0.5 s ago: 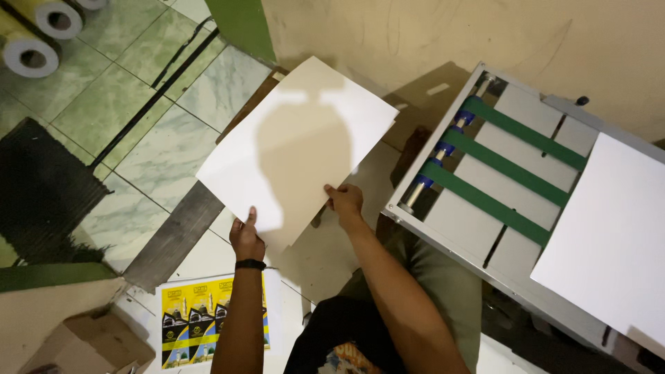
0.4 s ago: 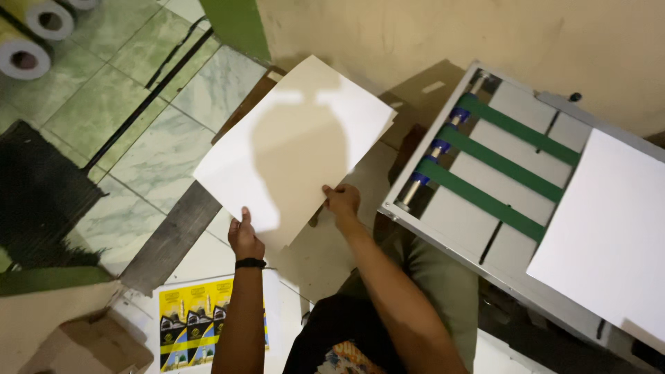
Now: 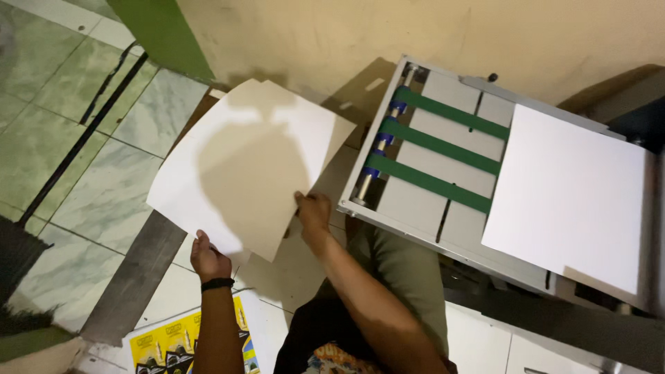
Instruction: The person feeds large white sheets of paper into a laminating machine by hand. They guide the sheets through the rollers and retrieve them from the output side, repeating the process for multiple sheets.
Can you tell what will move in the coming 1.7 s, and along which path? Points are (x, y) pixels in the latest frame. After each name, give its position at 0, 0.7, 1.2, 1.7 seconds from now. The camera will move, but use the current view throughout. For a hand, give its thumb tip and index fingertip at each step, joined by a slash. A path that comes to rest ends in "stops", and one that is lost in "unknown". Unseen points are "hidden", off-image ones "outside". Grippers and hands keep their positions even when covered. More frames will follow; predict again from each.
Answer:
large white paper sheet: (253, 168) (190, 189) (231, 183) (332, 200)
left hand: (196, 233)/(205, 239) (124, 357)/(148, 326) (79, 314)/(121, 242) (198, 226)/(195, 176)
right hand: (294, 195)/(300, 200) (238, 181)/(248, 186) (260, 273)/(275, 266) outside/(606, 176)

